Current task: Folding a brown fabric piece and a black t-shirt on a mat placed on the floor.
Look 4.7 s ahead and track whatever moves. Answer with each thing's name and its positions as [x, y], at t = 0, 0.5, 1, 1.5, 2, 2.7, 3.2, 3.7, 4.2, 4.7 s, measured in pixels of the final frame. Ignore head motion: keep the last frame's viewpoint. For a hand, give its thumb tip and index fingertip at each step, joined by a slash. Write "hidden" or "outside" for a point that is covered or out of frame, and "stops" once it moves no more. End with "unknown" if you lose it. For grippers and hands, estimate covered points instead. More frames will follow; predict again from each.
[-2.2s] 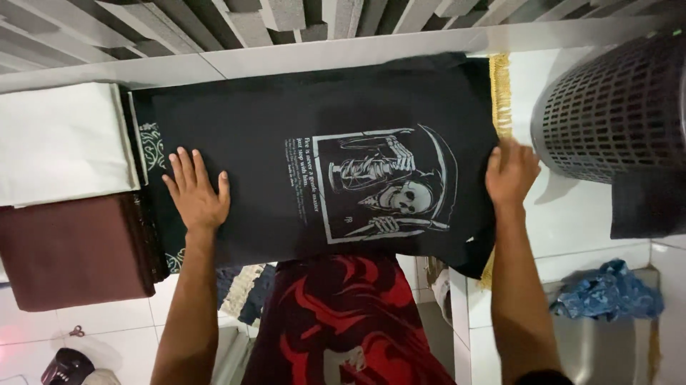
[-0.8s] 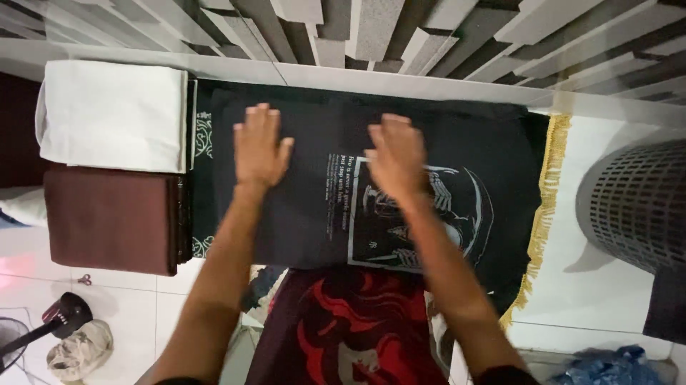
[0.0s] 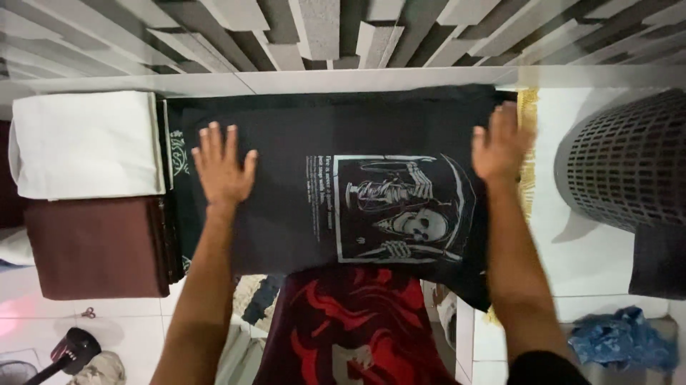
black t-shirt with grim reaper print: [345, 182] [345, 182] [345, 182] [345, 182] [349, 178] [357, 195] [359, 199] [357, 202] [356, 208] [354, 207]
left hand: [257, 154]/[237, 128] [301, 191]/[288, 164] [327, 204]/[315, 177] [239, 215]/[213, 195] [234, 253]/[188, 260] [219, 263]/[227, 271] [215, 268]/[223, 274] [217, 262]/[220, 261] [213, 257]/[219, 261] [207, 254]/[208, 257]
right hand: [474, 133]/[495, 116] [413, 180]/[422, 152] [365, 197]/[366, 170] [503, 217]/[525, 205] [465, 268]/[475, 264] [467, 274]/[474, 277] [462, 298]/[469, 300] [465, 285]/[476, 281] [495, 284]/[504, 288] [504, 273]/[521, 290]

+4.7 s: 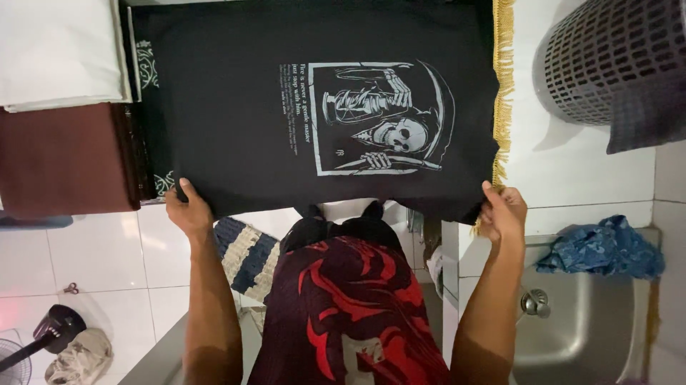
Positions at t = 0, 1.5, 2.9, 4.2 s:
left hand: [183, 179]/[184, 187] [223, 137]/[198, 110] [250, 89]/[204, 56] [203, 193]/[177, 187]
right hand: [484, 185]/[500, 200] [465, 130]/[495, 113] [481, 85]/[486, 59] [461, 210]/[467, 214]

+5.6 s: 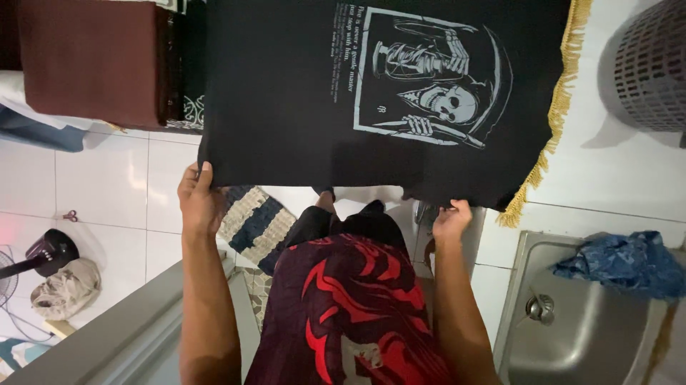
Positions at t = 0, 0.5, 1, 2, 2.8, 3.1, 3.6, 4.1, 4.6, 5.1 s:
black t-shirt with grim reaper print: [375, 86] [371, 89] [358, 56] [351, 62] [353, 70] [350, 67] stops
left hand: [205, 163]/[210, 159] [197, 155]/[200, 137] [212, 79]/[202, 83] [195, 66]/[184, 69] [210, 67]/[175, 50] [196, 67]/[169, 51] [188, 101]/[164, 95] [197, 120]/[177, 112] [311, 119]/[300, 97] [236, 127]/[209, 104]
right hand: [455, 199]/[456, 201] [495, 197]/[502, 218] [469, 97]/[471, 90] [495, 88]/[500, 98] [480, 83]/[500, 79] [491, 72]/[495, 69] [491, 125]/[514, 126] [512, 146]/[517, 147] [416, 135]/[421, 110] [516, 143]/[545, 127]

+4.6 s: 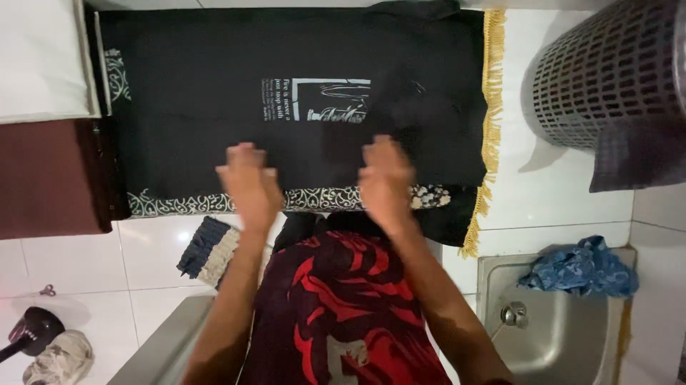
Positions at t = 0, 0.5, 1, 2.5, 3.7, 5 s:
left hand: [269, 170]/[255, 151] [195, 185]/[163, 167] [309, 163]/[286, 134] [149, 123]/[133, 120] [186, 149]/[149, 123] [199, 169]/[163, 158]
right hand: [372, 171]/[373, 149] [466, 163]/[489, 147] [345, 163]/[347, 137] [301, 166]/[307, 133] [220, 171]/[224, 128] [443, 151]/[467, 126]

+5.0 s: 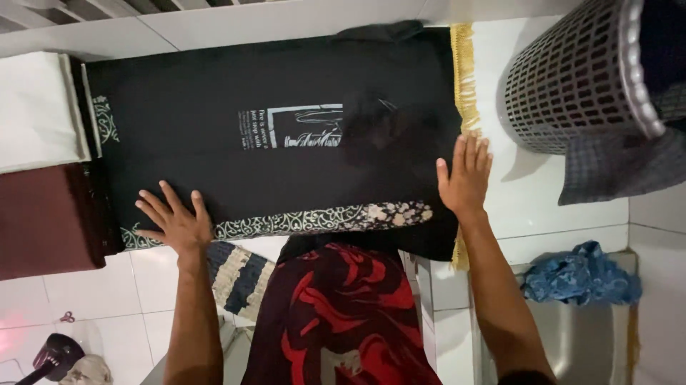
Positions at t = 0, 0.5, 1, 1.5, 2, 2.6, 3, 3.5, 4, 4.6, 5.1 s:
black t-shirt with grim reaper print: [287, 126] [287, 126] [283, 133] [273, 127] [281, 127] [285, 133] [283, 133] [287, 132] stops
left hand: [197, 191]/[162, 182] [356, 132]/[338, 102] [356, 119]/[343, 116] [347, 163]/[334, 167] [354, 183]/[343, 176] [355, 176]/[357, 159] [349, 178]/[346, 149] [352, 176]/[338, 149] [368, 184]/[359, 153] stops
right hand: [437, 162]/[460, 136] [404, 135]/[404, 117] [411, 90]/[411, 87] [436, 140]/[436, 138] [431, 182]/[437, 171] [420, 155]/[429, 134] [422, 152]/[439, 121] [419, 171]/[448, 129] [367, 176]/[368, 150] [437, 142]/[439, 124] [435, 134]/[433, 127]

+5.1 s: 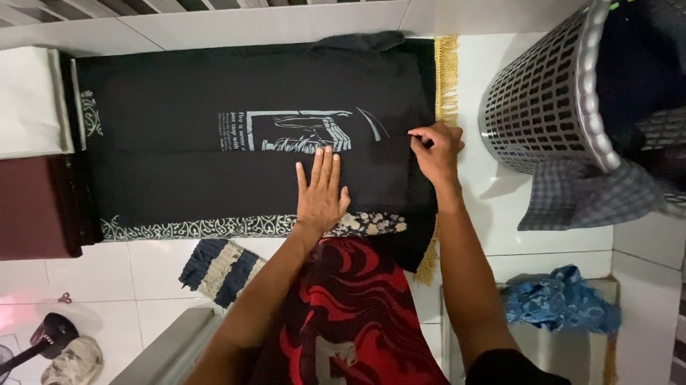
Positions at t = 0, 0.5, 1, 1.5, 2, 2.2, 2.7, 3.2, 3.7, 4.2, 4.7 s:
black t-shirt with grim reaper print: [266, 133] [265, 135] [265, 135] [276, 133] [279, 134] [280, 134] [277, 127] stops
left hand: [346, 189]/[335, 156] [344, 190]/[334, 157] [348, 188]/[333, 157] [371, 193]/[364, 162] [373, 194]/[366, 161] [373, 194]/[365, 161] [364, 194]/[358, 161] [353, 187]/[348, 159] [214, 185]/[199, 152] [201, 170]/[171, 142] [171, 185]/[144, 158]
right hand: [412, 142]/[410, 136] [350, 179]/[349, 157] [455, 192]/[456, 181] [435, 213]/[437, 202] [441, 205]/[444, 210] [442, 206]/[453, 207] [352, 185]/[359, 155] [359, 169]/[372, 141] [350, 167]/[353, 141] [336, 171]/[343, 146] [269, 182]/[271, 158]

